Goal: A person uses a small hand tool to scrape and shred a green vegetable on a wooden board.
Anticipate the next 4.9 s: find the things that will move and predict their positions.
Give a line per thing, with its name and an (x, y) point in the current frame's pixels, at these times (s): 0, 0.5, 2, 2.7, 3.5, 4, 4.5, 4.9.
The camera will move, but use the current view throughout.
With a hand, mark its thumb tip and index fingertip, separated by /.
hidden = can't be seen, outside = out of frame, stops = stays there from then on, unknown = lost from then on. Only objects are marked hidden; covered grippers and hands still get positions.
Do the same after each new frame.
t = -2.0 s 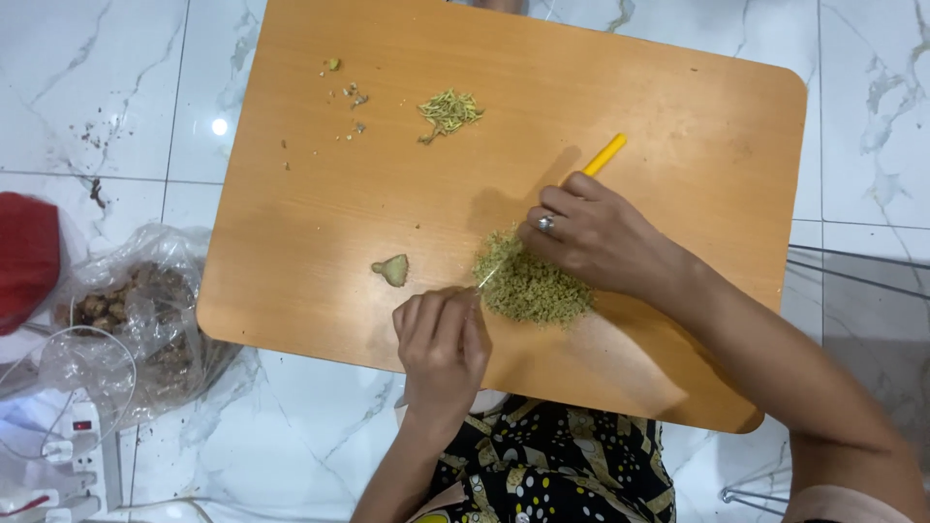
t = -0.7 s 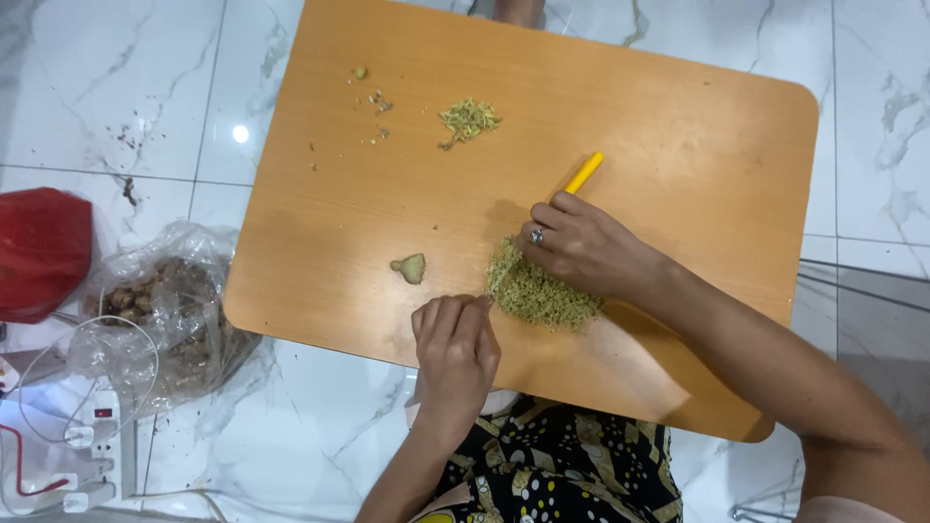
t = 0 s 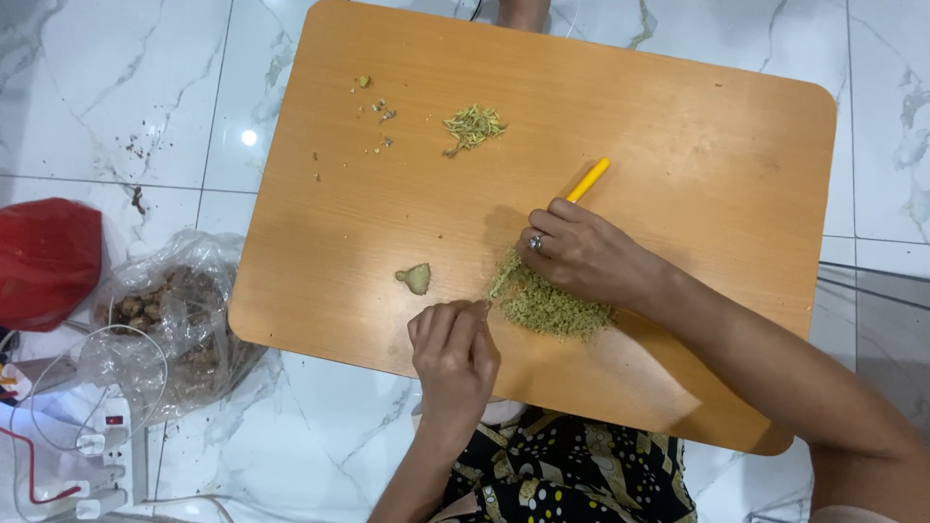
small knife with yellow handle: (548, 230) (549, 217) (575, 217) (661, 259) (632, 307) (617, 305) (625, 300) (615, 305)
left hand: (480, 322)/(487, 306) (482, 308)/(486, 301) (480, 278)/(498, 271) (544, 241)/(558, 236) (535, 262)/(540, 268) (504, 265)/(525, 270) (512, 248)/(525, 255) (518, 254)/(521, 265)
right hand: (543, 246)/(534, 245) (541, 238)/(534, 230) (553, 223)/(565, 225) (662, 246)/(640, 252) (629, 294)/(620, 316) (607, 294)/(595, 309) (609, 280)/(602, 293) (605, 288)/(586, 294)

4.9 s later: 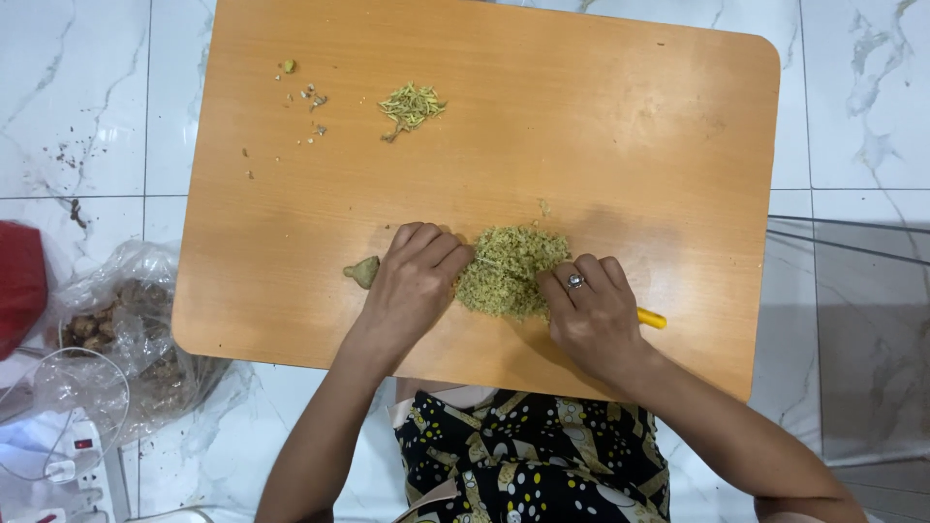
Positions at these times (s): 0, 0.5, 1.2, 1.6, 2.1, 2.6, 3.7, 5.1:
small knife with yellow handle: (567, 288) (565, 288) (564, 282) (557, 284) (559, 295) (550, 292) (511, 314) (525, 313)
left hand: (463, 247)/(469, 258) (458, 243)/(464, 254) (446, 250)/(461, 258) (452, 252)/(462, 260) (446, 272)/(457, 280) (438, 275)/(452, 280) (445, 282)/(452, 280) (455, 262)/(453, 276)
right hand: (556, 271)/(538, 279) (550, 270)/(546, 284) (555, 267)/(555, 272) (542, 267)/(540, 278) (542, 282)/(544, 293) (535, 281)/(539, 292) (528, 319)/(523, 314) (528, 307)/(527, 312)

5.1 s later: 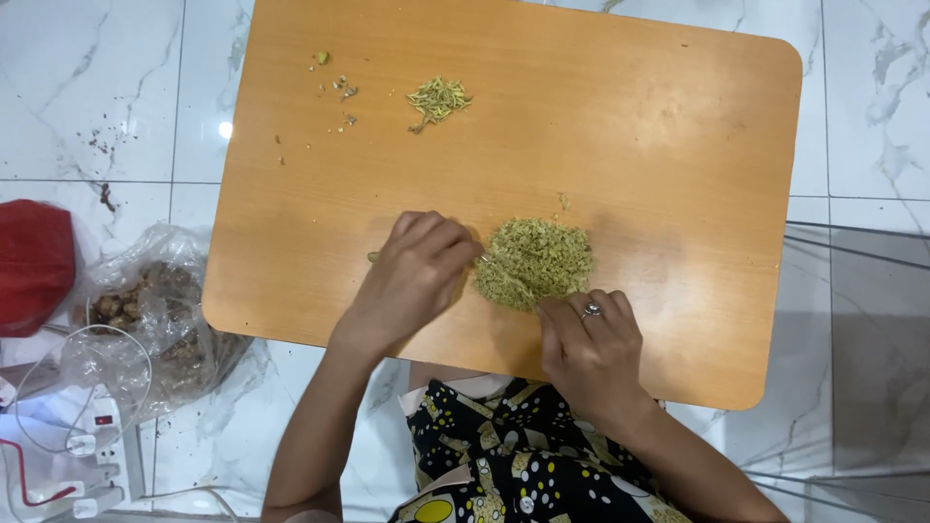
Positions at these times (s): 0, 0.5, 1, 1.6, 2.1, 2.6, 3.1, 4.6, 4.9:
small knife with yellow handle: (541, 305) (538, 308) (543, 306) (547, 313) (585, 299) (580, 303) (567, 305) (556, 307) (559, 305)
left hand: (474, 250)/(471, 264) (481, 254)/(473, 264) (479, 251)/(477, 257) (479, 257)/(472, 259) (510, 234)/(510, 240) (495, 235)/(497, 247) (489, 239)/(491, 248) (477, 246)/(477, 254) (470, 245)/(473, 257)
right hand: (543, 299)/(542, 304) (536, 300)/(539, 307) (544, 299)/(548, 307) (541, 298)/(539, 305) (575, 285)/(579, 293) (575, 289)/(572, 297) (557, 285)/(558, 295) stops

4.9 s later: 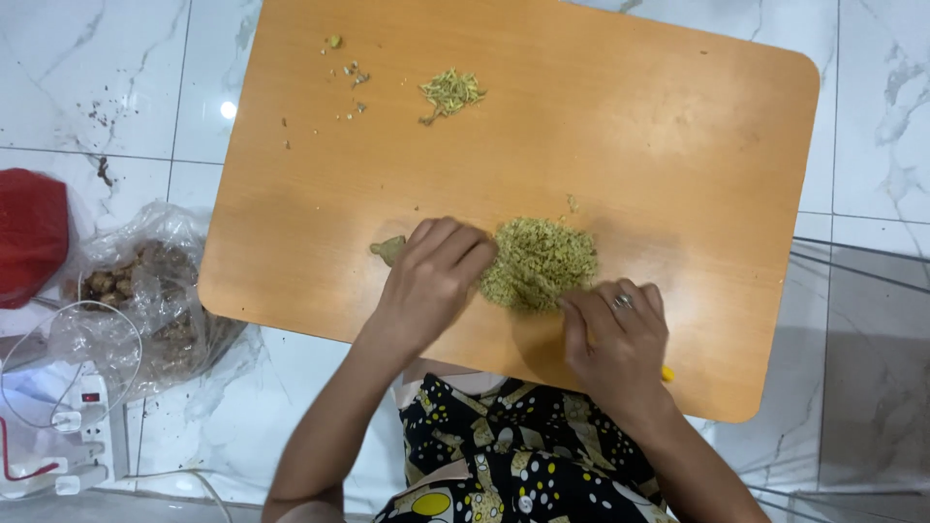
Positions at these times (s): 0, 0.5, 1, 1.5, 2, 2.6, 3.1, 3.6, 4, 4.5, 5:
small knife with yellow handle: (573, 308) (575, 305) (568, 304) (571, 292) (575, 305) (561, 328) (550, 329) (513, 321) (509, 316) (505, 306) (498, 306)
left hand: (486, 243)/(487, 255) (471, 271)/(481, 280) (454, 288)/(467, 289) (454, 285)/(468, 289) (462, 289)/(479, 291) (462, 295)/(474, 278) (468, 295)/(475, 274) (470, 269)/(465, 264) (467, 265)/(465, 260) (468, 255)/(474, 250) (461, 248)/(464, 244)
right hand: (566, 292)/(566, 297) (560, 289)/(557, 302) (559, 290)/(546, 305) (563, 281)/(554, 295) (570, 293)/(550, 305) (566, 324)/(549, 313) (551, 328)/(540, 314) (528, 323)/(519, 318) (532, 331)/(513, 317) (521, 332)/(509, 309) (514, 327)/(500, 310)

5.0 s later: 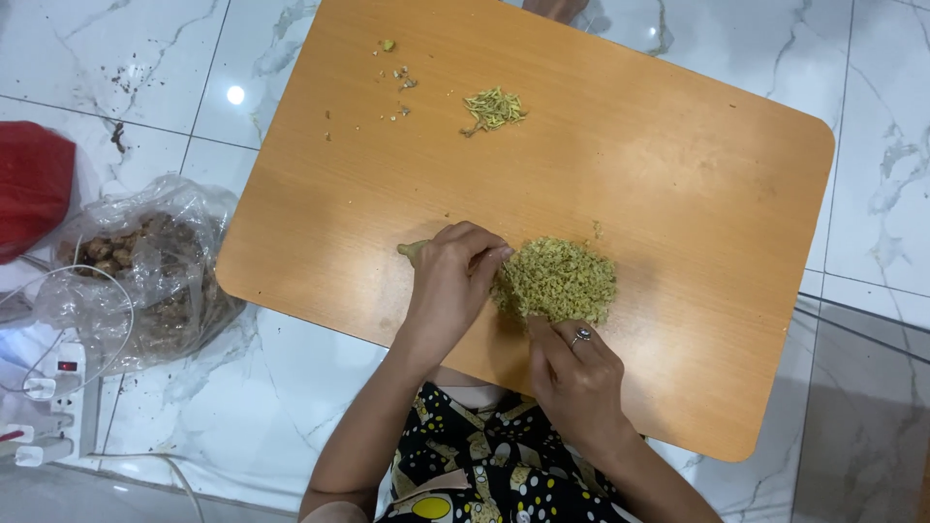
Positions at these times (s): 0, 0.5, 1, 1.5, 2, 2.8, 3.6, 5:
small knife with yellow handle: (530, 314) (526, 319) (524, 318) (533, 313) (542, 306) (535, 305) (533, 307) (556, 308)
left hand: (502, 253)/(505, 249) (502, 257)/(505, 253) (498, 257)/(504, 256) (513, 257)/(519, 255) (531, 248)/(529, 245) (519, 249)/(515, 251) (516, 254)/(510, 251) (541, 248)/(537, 246)
right hand: (543, 337)/(532, 318) (537, 333)/(531, 318) (537, 333)/(525, 320) (542, 330)/(536, 318) (553, 324)/(547, 309) (546, 327)/(539, 309) (548, 328)/(537, 312) (568, 329)/(560, 311)

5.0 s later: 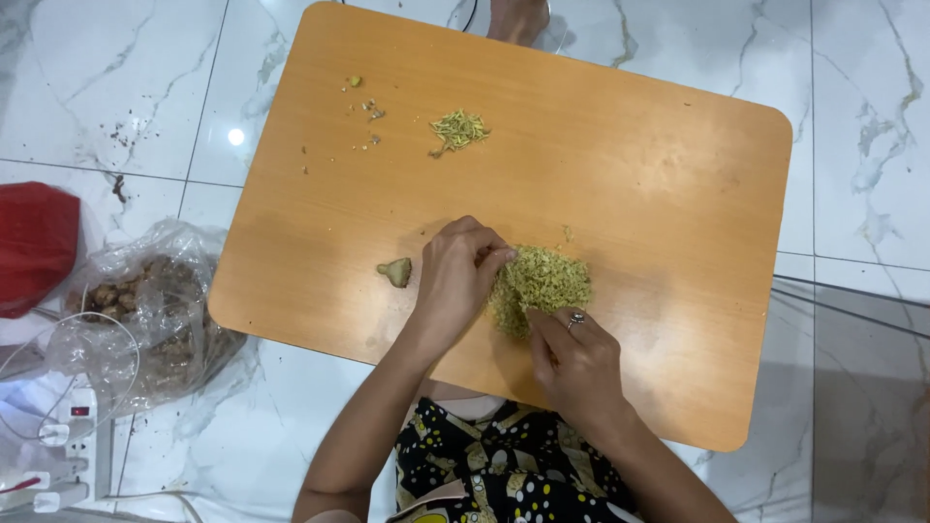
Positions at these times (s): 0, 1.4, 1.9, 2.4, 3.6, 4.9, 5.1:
small knife with yellow handle: (527, 309) (506, 321) (534, 316) (536, 309) (518, 298) (526, 324) (526, 325)
left hand: (507, 254)/(504, 253) (479, 271)/(480, 263) (511, 263)/(510, 262) (511, 258)/(509, 253) (490, 245)/(488, 243) (488, 269)/(488, 269) (491, 273)/(486, 270)
right hand: (541, 329)/(531, 312) (519, 342)/(507, 325) (543, 334)/(533, 320) (546, 328)/(537, 311) (523, 304)/(520, 304) (536, 342)/(527, 324) (533, 325)/(526, 321)

